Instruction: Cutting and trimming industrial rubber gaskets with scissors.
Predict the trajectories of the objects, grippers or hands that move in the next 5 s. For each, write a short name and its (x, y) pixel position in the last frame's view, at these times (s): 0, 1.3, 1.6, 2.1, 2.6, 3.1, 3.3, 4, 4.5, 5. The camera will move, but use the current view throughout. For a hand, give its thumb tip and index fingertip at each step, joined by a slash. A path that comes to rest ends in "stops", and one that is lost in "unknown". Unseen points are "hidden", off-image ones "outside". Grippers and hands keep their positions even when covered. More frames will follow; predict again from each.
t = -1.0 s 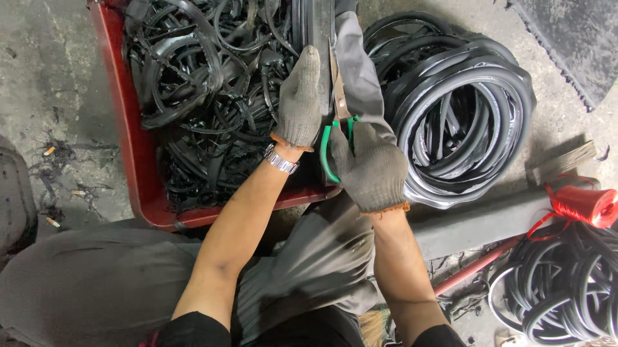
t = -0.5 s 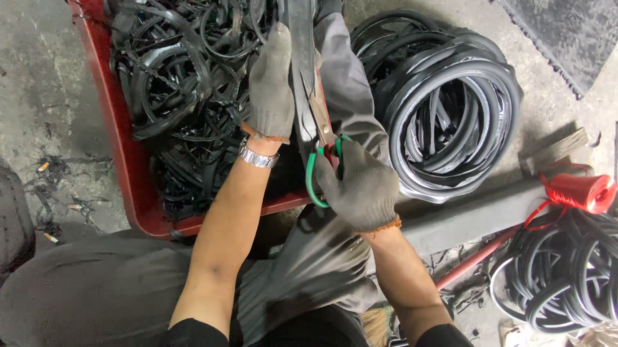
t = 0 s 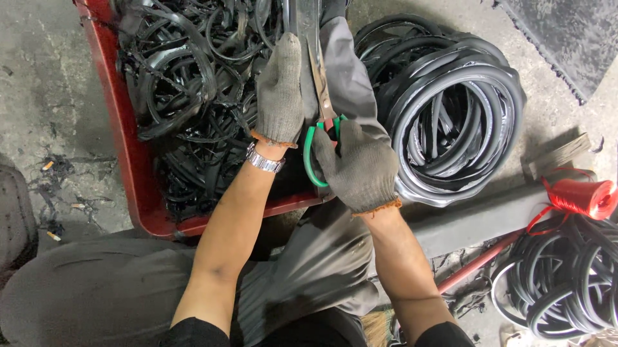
green-handled scissors: (325, 114) (354, 126) (362, 160) (340, 156) (338, 139) (339, 117) (340, 118) (356, 169) (332, 137) (334, 136)
black rubber gasket: (306, 53) (339, 32) (379, 60) (335, 45) (331, 43) (320, 45) (319, 46) (363, 55) (316, 53) (312, 60)
left hand: (295, 54)/(299, 39) (354, 14)/outside (370, 18)/(390, 5) (326, 68)/(337, 51) (318, 66)/(331, 54) (313, 64)/(320, 54) (309, 60)/(323, 52) (350, 1)/outside outside outside/(312, 3)
right hand: (315, 136)/(336, 138) (338, 150)/(361, 148) (344, 182)/(367, 172) (335, 175)/(351, 172) (328, 162)/(345, 158) (329, 142)/(344, 143) (331, 142)/(346, 145) (339, 188)/(361, 181) (320, 157)/(343, 152) (324, 156)/(340, 155)

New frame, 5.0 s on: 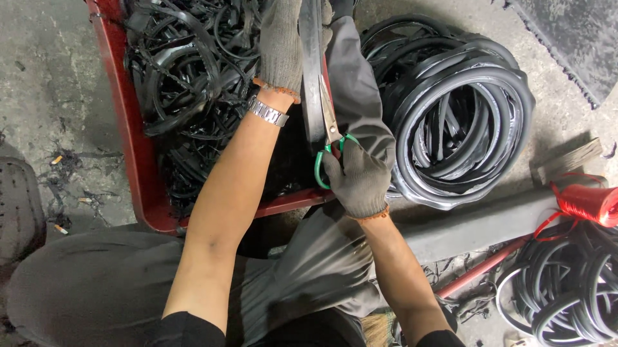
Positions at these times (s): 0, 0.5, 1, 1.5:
green-handled scissors: (333, 134) (335, 159) (333, 147) (337, 143)
left hand: outside/(311, 2) (285, 18)/(315, 25) (294, 47)/(319, 41) (298, 52)/(318, 27)
right hand: (323, 153)/(338, 153) (327, 176)/(346, 169) (322, 167)/(348, 161) (328, 161)/(345, 160)

